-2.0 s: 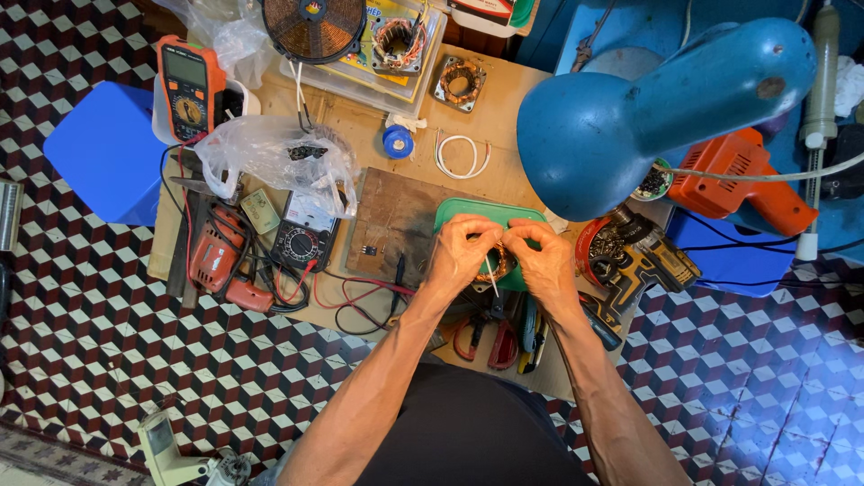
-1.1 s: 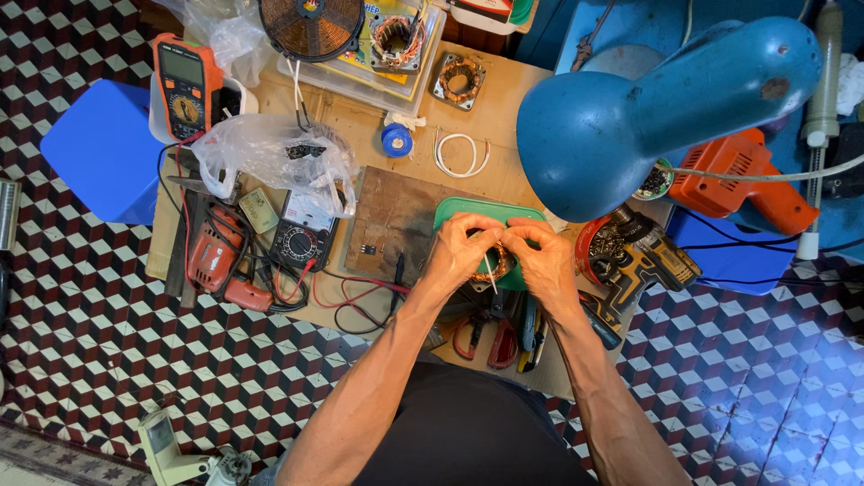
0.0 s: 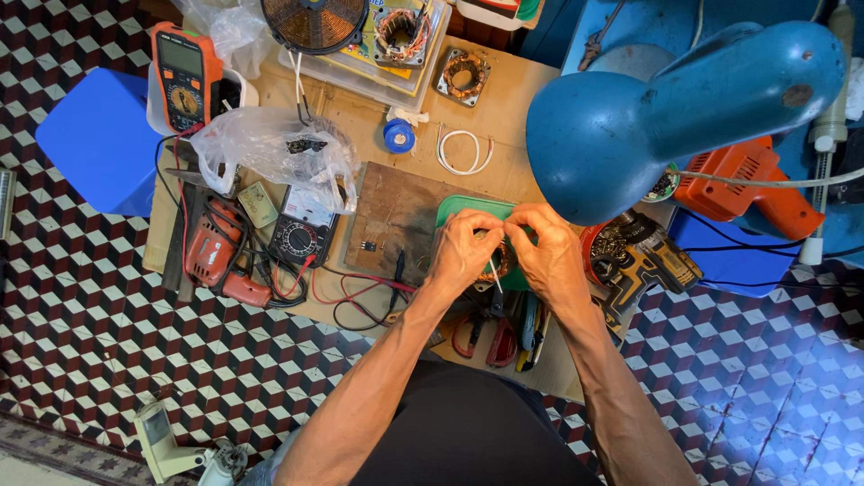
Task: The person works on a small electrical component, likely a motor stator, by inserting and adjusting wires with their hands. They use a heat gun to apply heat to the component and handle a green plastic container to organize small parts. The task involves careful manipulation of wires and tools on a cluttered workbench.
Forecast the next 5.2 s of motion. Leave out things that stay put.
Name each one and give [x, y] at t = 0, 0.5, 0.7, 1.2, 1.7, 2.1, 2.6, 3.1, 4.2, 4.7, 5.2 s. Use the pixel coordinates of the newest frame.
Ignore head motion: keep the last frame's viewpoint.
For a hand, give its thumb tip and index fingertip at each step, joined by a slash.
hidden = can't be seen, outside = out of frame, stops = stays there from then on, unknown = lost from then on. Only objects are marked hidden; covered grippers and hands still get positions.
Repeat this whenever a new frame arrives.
right hand: [509, 226]/[513, 222] [515, 229]/[519, 230] [513, 229]/[516, 229] [516, 231]/[516, 238] [518, 230]/[527, 241] [519, 233]/[521, 242] [523, 233]/[518, 240] [513, 237]/[513, 225] [515, 233]/[515, 224] [531, 229]/[519, 213] [521, 229]/[524, 238]

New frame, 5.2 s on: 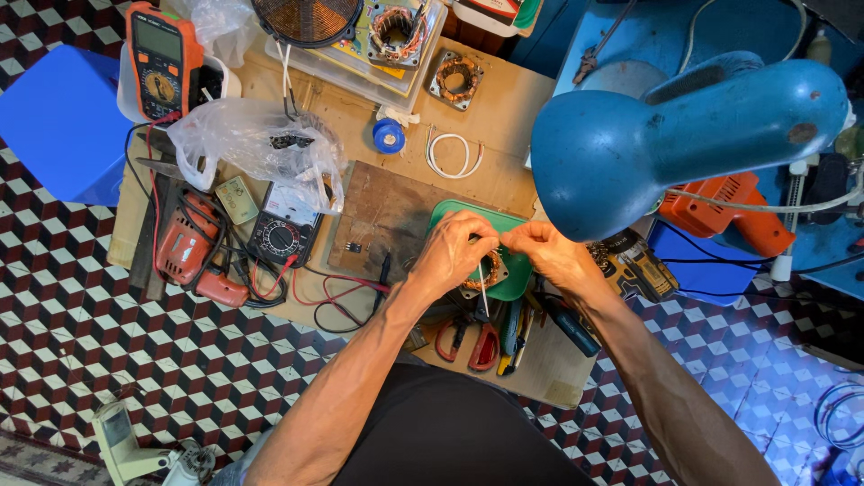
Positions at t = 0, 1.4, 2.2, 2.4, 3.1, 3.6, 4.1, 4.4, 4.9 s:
copper-wound motor stator with white sleeve: [482, 270] [457, 262] stops
orange soldering gun: [717, 205] [717, 205] [707, 210] [661, 284] [637, 289] [659, 285] [666, 290] [656, 323] [568, 353]
small round flux tin: [640, 211] [640, 211] [640, 211] [640, 211] [640, 211] [648, 202] [631, 196] [564, 204] [475, 215]
left hand: [494, 243]/[493, 241] [385, 291]/[380, 302] [354, 281]/[344, 253] [342, 257]/[342, 231] [425, 230]/[430, 213] [604, 228]/[636, 174] [607, 219]/[629, 175] [563, 224]/[577, 187] [470, 230]/[474, 190]
right hand: [507, 239]/[509, 247] [655, 303]/[641, 306] [737, 240]/[757, 193] [685, 321]/[711, 279] [587, 273]/[588, 273] [611, 271]/[606, 275] [610, 275]/[607, 278] [593, 305]/[607, 299] [515, 333]/[532, 326]

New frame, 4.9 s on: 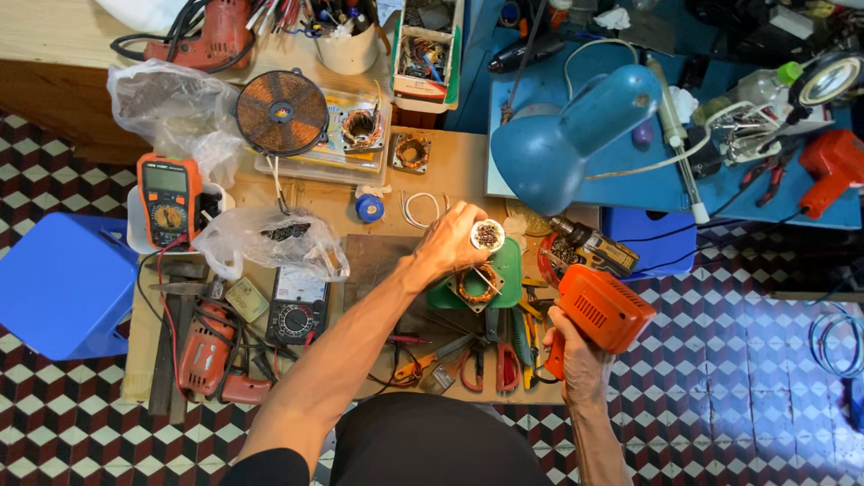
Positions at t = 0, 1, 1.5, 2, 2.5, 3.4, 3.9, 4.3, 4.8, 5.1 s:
copper-wound motor stator with white sleeve: [475, 283] [475, 283] [475, 283] [475, 283] [474, 284] [454, 276] stops
orange soldering gun: [601, 311] [587, 323] [612, 366] [593, 326] [578, 307] [569, 309] [574, 309] [566, 309] stops
small round flux tin: [487, 236] [455, 245] [505, 234] [505, 259] stops
left hand: [485, 252]/[478, 221] [455, 260]/[450, 230] [497, 250]/[515, 210] [490, 261]/[518, 231] [477, 304]/[449, 234] [471, 301]/[448, 229] [418, 239]/[422, 248] [426, 259]/[430, 257] stops
right hand: [553, 312]/[564, 304] [539, 329]/[543, 324] [565, 358]/[573, 353] [551, 328]/[554, 327] [538, 310]/[540, 311] [532, 314]/[531, 319] [535, 314]/[534, 317] [529, 315]/[530, 319] stops

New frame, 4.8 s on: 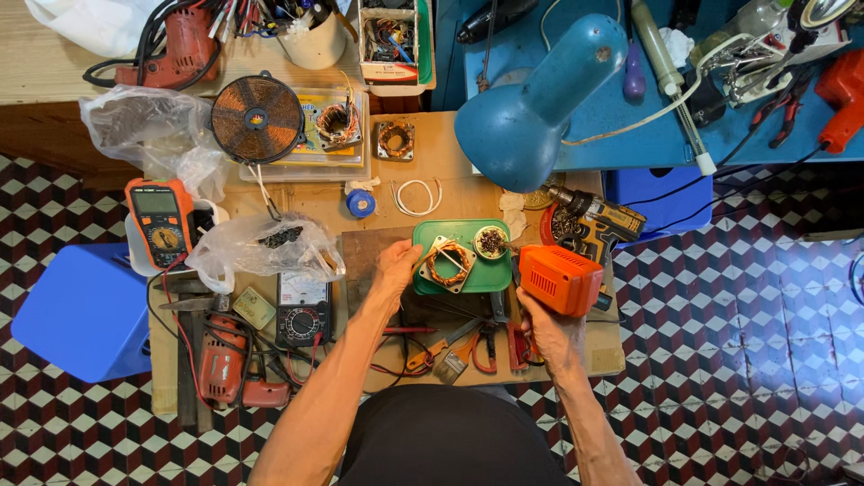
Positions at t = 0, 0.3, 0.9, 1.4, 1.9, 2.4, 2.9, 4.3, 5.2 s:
copper-wound motor stator with white sleeve: [447, 263] [447, 263] [447, 263] [460, 262] stops
orange soldering gun: [558, 281] [559, 280] [569, 286] [586, 306] [545, 280] [538, 276] [537, 274] [532, 269] [530, 268]
left hand: [419, 247]/[421, 243] [420, 248]/[422, 242] [402, 237]/[398, 228] [442, 235]/[441, 230] [452, 235]/[452, 238] stops
right hand: [520, 292]/[524, 298] [521, 291]/[524, 298] [528, 293]/[532, 290] [532, 314]/[536, 307] [500, 300]/[516, 284] [494, 300]/[510, 275] [496, 298]/[500, 291] [493, 291]/[499, 285] [492, 286]/[499, 284]

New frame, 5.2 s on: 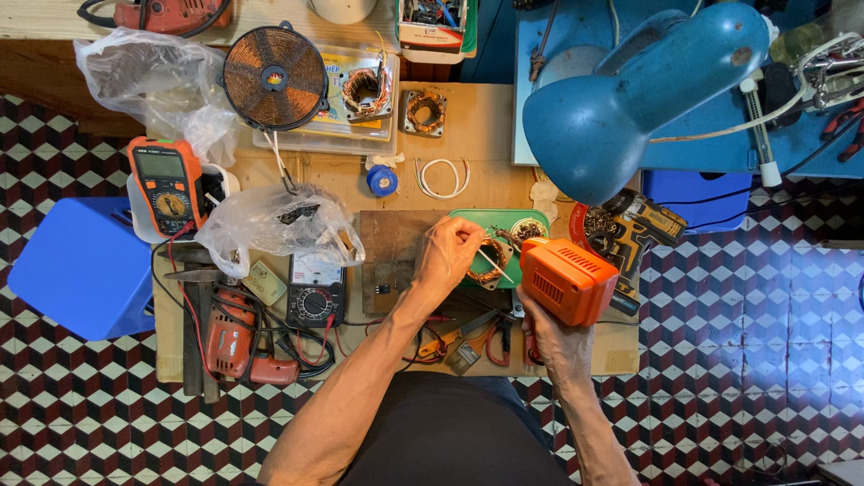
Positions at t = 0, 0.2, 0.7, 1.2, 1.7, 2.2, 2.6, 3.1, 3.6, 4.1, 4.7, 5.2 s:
orange soldering gun: [566, 281] [566, 281] [566, 280] [566, 280] [567, 281] [568, 280] [576, 279] [639, 323] [611, 306] [605, 304] [659, 305] [726, 174]
left hand: [480, 233]/[476, 236] [480, 233]/[476, 236] [481, 233]/[477, 236] [480, 234]/[476, 236] [480, 234]/[477, 238] [480, 235]/[475, 238] [479, 235]/[475, 237] [468, 233]/[465, 227] [429, 260]/[419, 244] [431, 263]/[420, 247] [432, 253]/[422, 235] [439, 257]/[424, 239]
right hand: [523, 297]/[528, 293] [523, 296]/[528, 292] [524, 298]/[528, 291] [524, 296]/[529, 291] [522, 297]/[528, 290] [522, 295]/[526, 292] [528, 293]/[532, 289] [580, 316]/[580, 309] [560, 303]/[561, 302] [554, 302]/[553, 306] [602, 299]/[596, 302] [693, 164]/[672, 168]

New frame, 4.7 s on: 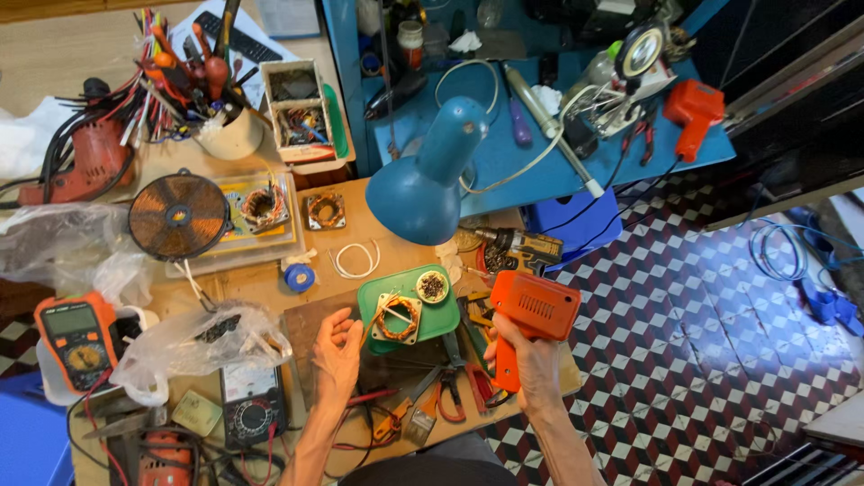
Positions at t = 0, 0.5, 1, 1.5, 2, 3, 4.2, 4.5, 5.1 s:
copper-wound motor stator with white sleeve: [397, 319] [397, 319] [397, 319] [399, 311] [409, 304] [379, 314] [308, 408] [291, 424] [271, 428]
orange soldering gun: [532, 308] [569, 196] [561, 166] [546, 170] stops
small round flux tin: [432, 286] [432, 286] [432, 286] [432, 286] [441, 283] [467, 301] [363, 403] [363, 403] hidden
green plastic lid: [408, 309] [408, 309] [408, 309] [408, 309] [408, 309] [408, 309] [426, 282] [440, 279] [333, 363]
left hand: [358, 324]/[348, 311] [365, 326]/[350, 314] [379, 325]/[373, 309] [426, 336]/[373, 303] [431, 327]/[382, 300] [398, 332]/[354, 310] [313, 435]/[256, 430] [293, 453]/[235, 443] [274, 453]/[214, 445]
right hand: [498, 319]/[498, 323] [547, 195]/[537, 201] [553, 189]/[563, 208] [464, 317]/[472, 293] [441, 309]/[446, 264] [459, 316]/[475, 282] [481, 285]/[472, 292] [478, 293]/[476, 290] [363, 364]/[363, 352]

